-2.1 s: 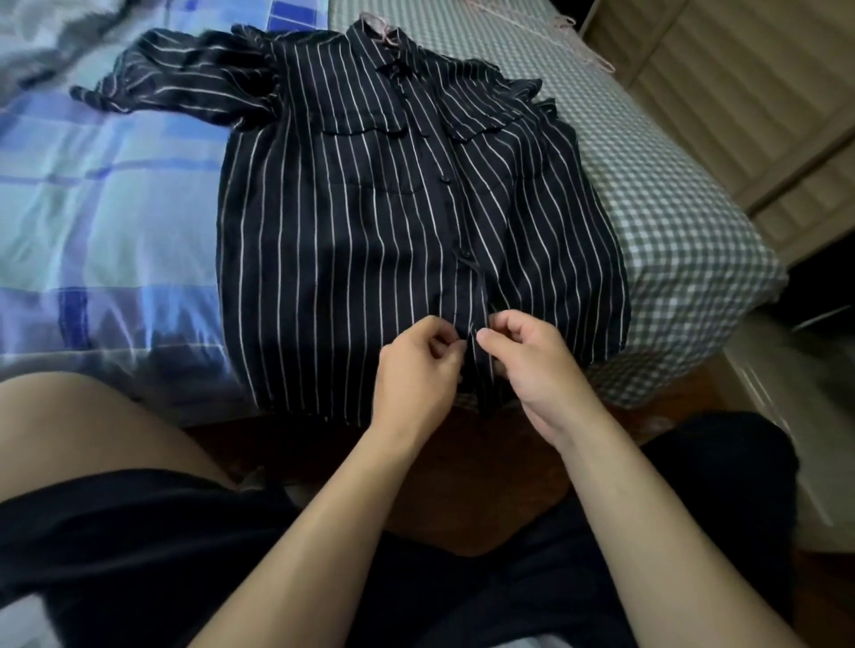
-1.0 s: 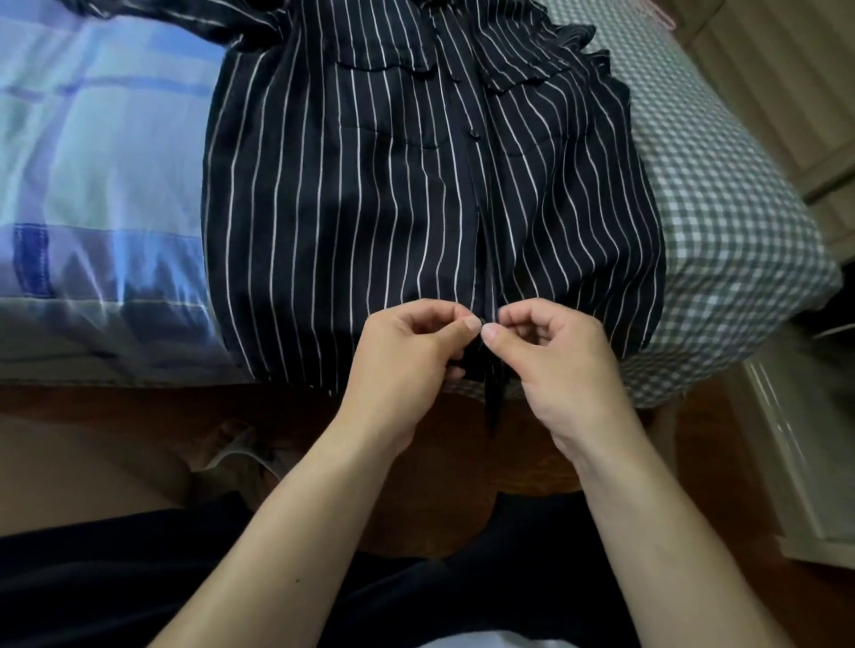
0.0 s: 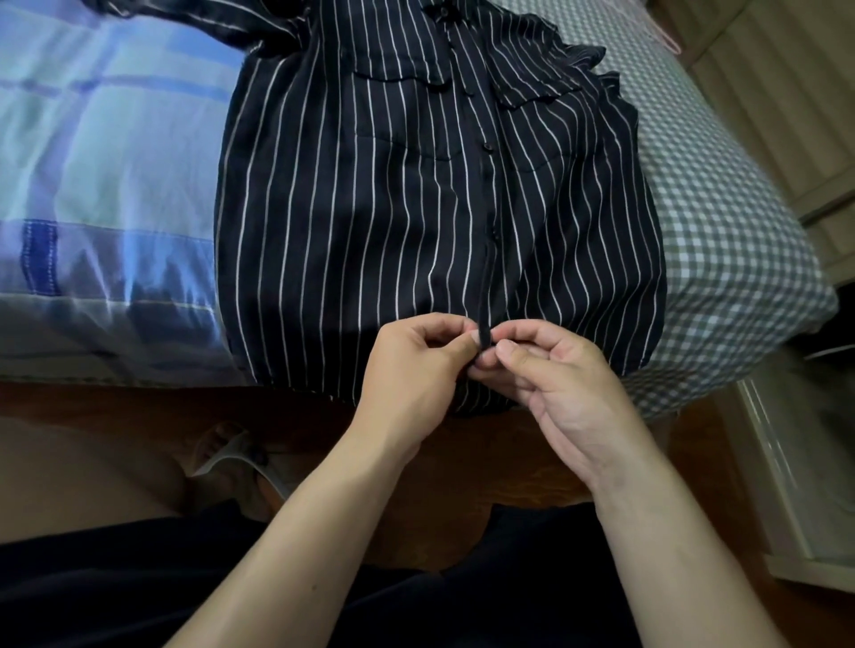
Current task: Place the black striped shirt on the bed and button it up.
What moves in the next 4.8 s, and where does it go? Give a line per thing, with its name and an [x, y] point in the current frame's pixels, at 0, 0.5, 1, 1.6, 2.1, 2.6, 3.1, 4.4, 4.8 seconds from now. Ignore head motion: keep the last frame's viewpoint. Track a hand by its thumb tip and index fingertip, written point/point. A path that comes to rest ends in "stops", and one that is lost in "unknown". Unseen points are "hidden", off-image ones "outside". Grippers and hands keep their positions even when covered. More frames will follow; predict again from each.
black striped shirt: [441, 176] [442, 178] [443, 179] [441, 179] [446, 179] [468, 204] [477, 230] [457, 144] [481, 200]
left hand: [478, 330]/[489, 340] [482, 321]/[494, 337] [464, 320]/[470, 321] [462, 333]/[450, 322] [461, 336]/[462, 322] [254, 296]/[235, 318] [274, 343]/[273, 361] outside [383, 229]/[389, 190]
right hand: [500, 349]/[487, 333] [479, 341]/[484, 340] [475, 345]/[479, 328] [482, 332]/[483, 339] [506, 328]/[503, 347] [646, 306]/[632, 302] [667, 350]/[673, 341] [514, 9]/[497, 14] [573, 173]/[570, 148]

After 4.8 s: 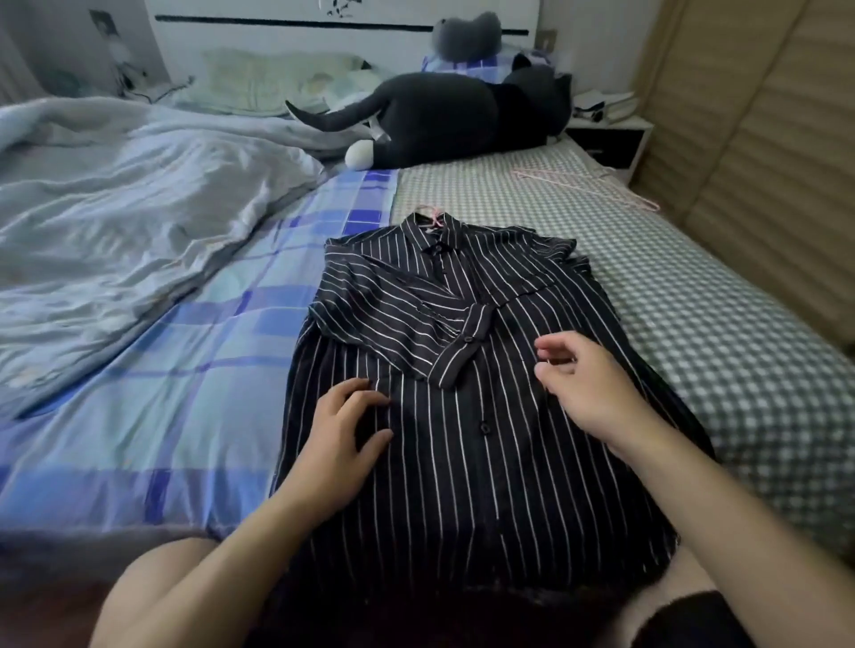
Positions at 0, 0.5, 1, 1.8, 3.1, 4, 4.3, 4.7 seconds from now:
black striped shirt: [468, 394] [472, 396] [469, 392] [470, 394] [466, 387] [466, 378] stops
left hand: [390, 432]/[391, 401] [480, 360]/[462, 339] [408, 409]/[397, 401] [427, 383]/[421, 383] [416, 377]/[429, 380] [386, 363]/[381, 357] [388, 365]/[354, 366] [383, 366]/[358, 369]
right hand: [537, 363]/[531, 342] [498, 338]/[463, 319] [444, 366]/[439, 367] [450, 334]/[439, 335] [416, 348]/[421, 341] [393, 373]/[393, 361] [396, 371]/[396, 357] [413, 368]/[393, 359]

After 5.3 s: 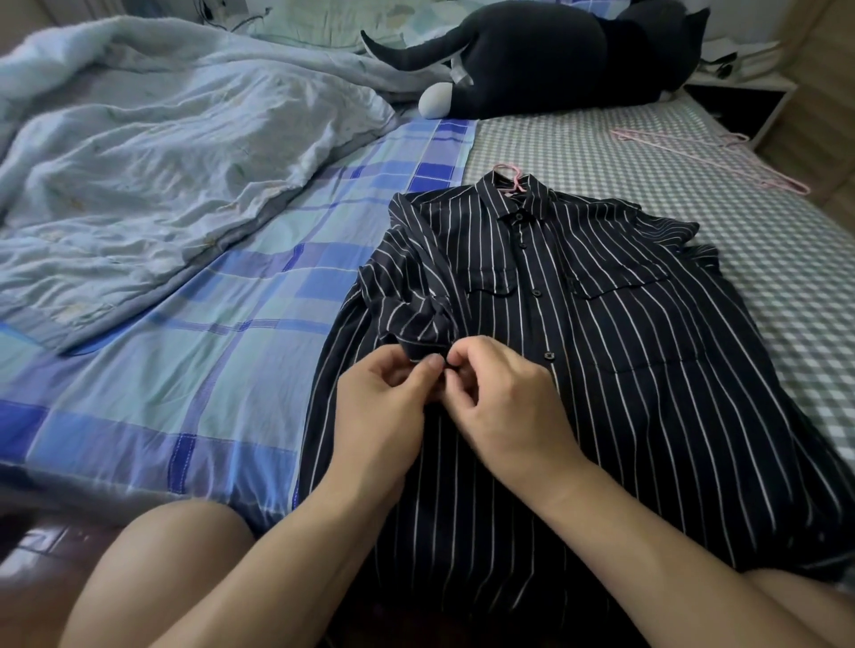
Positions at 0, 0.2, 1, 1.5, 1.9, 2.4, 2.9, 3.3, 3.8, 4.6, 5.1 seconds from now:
black striped shirt: [550, 387] [549, 380] [545, 374] [541, 375] [546, 378] [545, 382] [568, 397] [534, 365] [572, 334] [544, 389] [547, 388]
left hand: [439, 358]/[439, 367] [433, 360]/[436, 354] [435, 379]/[432, 353] [416, 351]/[425, 356] [432, 358]/[424, 357] [420, 354]/[414, 358] [581, 313]/[580, 291] [541, 326]/[527, 287] [541, 311]/[530, 293] [514, 346]/[522, 346] [559, 346]/[569, 321]
right hand: [449, 372]/[455, 362] [448, 370]/[449, 357] [450, 358]/[446, 351] [441, 346]/[443, 343] [454, 356]/[454, 363] [452, 363]/[457, 374] [727, 287]/[713, 291] [710, 318]/[709, 321] outside [588, 319]/[597, 313] [616, 412]/[612, 420]

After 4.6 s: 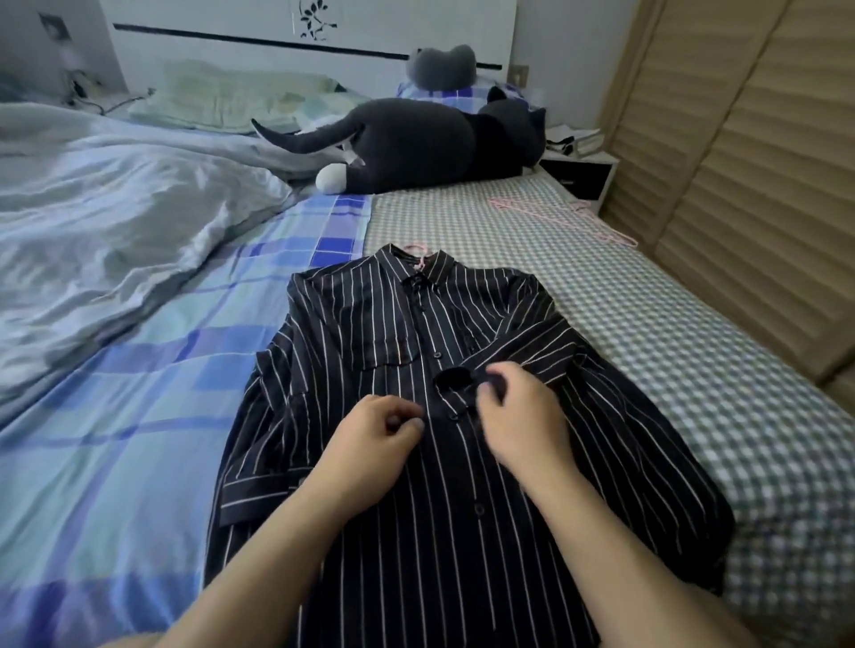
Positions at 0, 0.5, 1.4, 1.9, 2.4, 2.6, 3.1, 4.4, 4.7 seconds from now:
left hand: [421, 412]/[428, 410] [461, 405]/[465, 382] [447, 420]/[469, 405] [455, 389]/[469, 385] [461, 392]/[473, 393] [464, 399]/[478, 400] [472, 395]/[470, 396] [441, 392]/[450, 392] [454, 404]/[462, 397]
right hand: [483, 376]/[490, 368] [518, 459]/[517, 466] [510, 429]/[500, 416] [493, 403]/[481, 395] [473, 390]/[470, 381] [475, 392]/[471, 384] [473, 397]/[484, 382] [476, 401]/[469, 386] [481, 407]/[467, 376]

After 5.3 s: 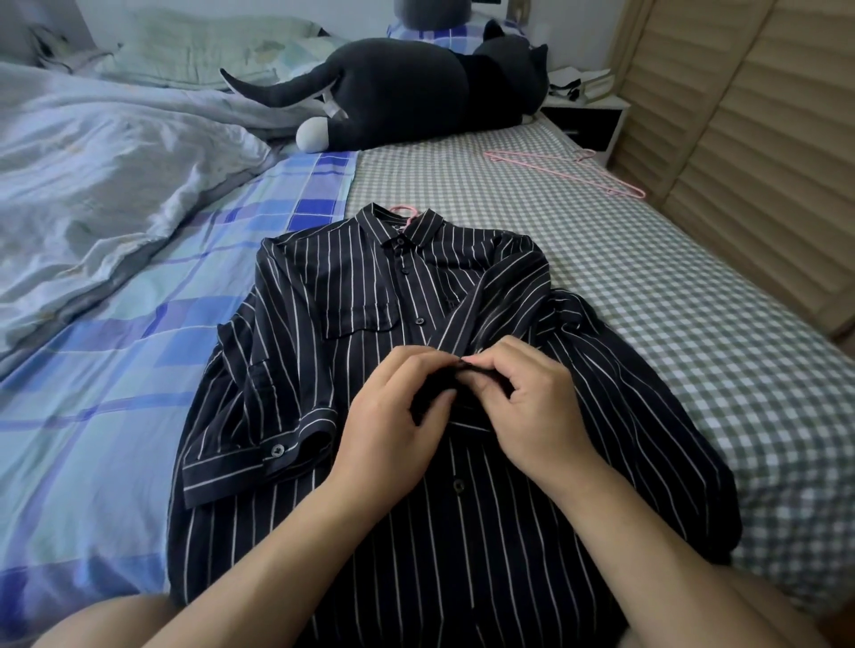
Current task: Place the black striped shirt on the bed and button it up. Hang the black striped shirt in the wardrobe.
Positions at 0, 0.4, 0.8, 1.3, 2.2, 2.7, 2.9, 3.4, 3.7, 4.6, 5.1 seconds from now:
black striped shirt: [441, 428] [437, 437] [436, 433] [436, 378] [525, 44] hidden hidden hidden hidden hidden hidden
pink plastic hanger: [406, 218] [406, 218] [406, 218] [406, 218] outside hidden hidden hidden hidden hidden hidden
left hand: [443, 388]/[453, 364] [459, 399]/[474, 377] [466, 449]/[454, 466] [330, 318]/[322, 301] outside unknown
right hand: [464, 367]/[462, 366] [531, 395]/[510, 381] [581, 516]/[586, 515] [483, 234]/[472, 232] outside unknown

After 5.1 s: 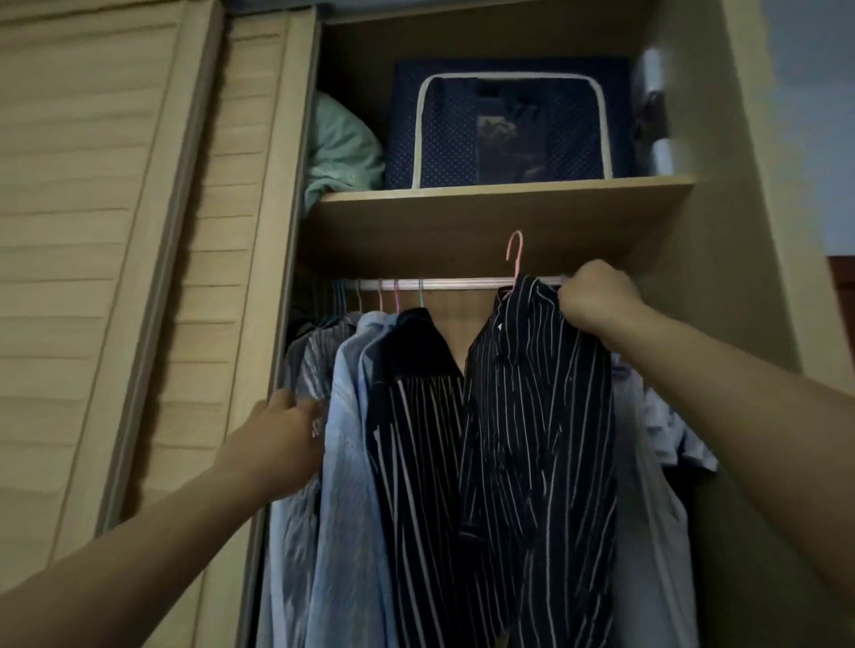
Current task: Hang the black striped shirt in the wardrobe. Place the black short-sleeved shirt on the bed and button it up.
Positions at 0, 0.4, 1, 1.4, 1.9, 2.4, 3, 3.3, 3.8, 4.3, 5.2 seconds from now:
black striped shirt: [541, 461] [519, 440] [461, 452] [446, 483] [448, 516] hidden hidden hidden hidden hidden hidden
pink plastic hanger: [516, 274] [489, 281] [443, 308] [421, 314] [430, 323] hidden hidden hidden hidden hidden hidden
left hand: [323, 433]/[317, 406] [314, 431]/[307, 380] [269, 439]/[287, 390] [264, 439]/[272, 411] [245, 464]/[252, 426] unknown
right hand: [568, 283]/[575, 306] [513, 294]/[521, 300] [447, 332]/[448, 337] [412, 342]/[431, 332] [359, 360]/[358, 354] unknown

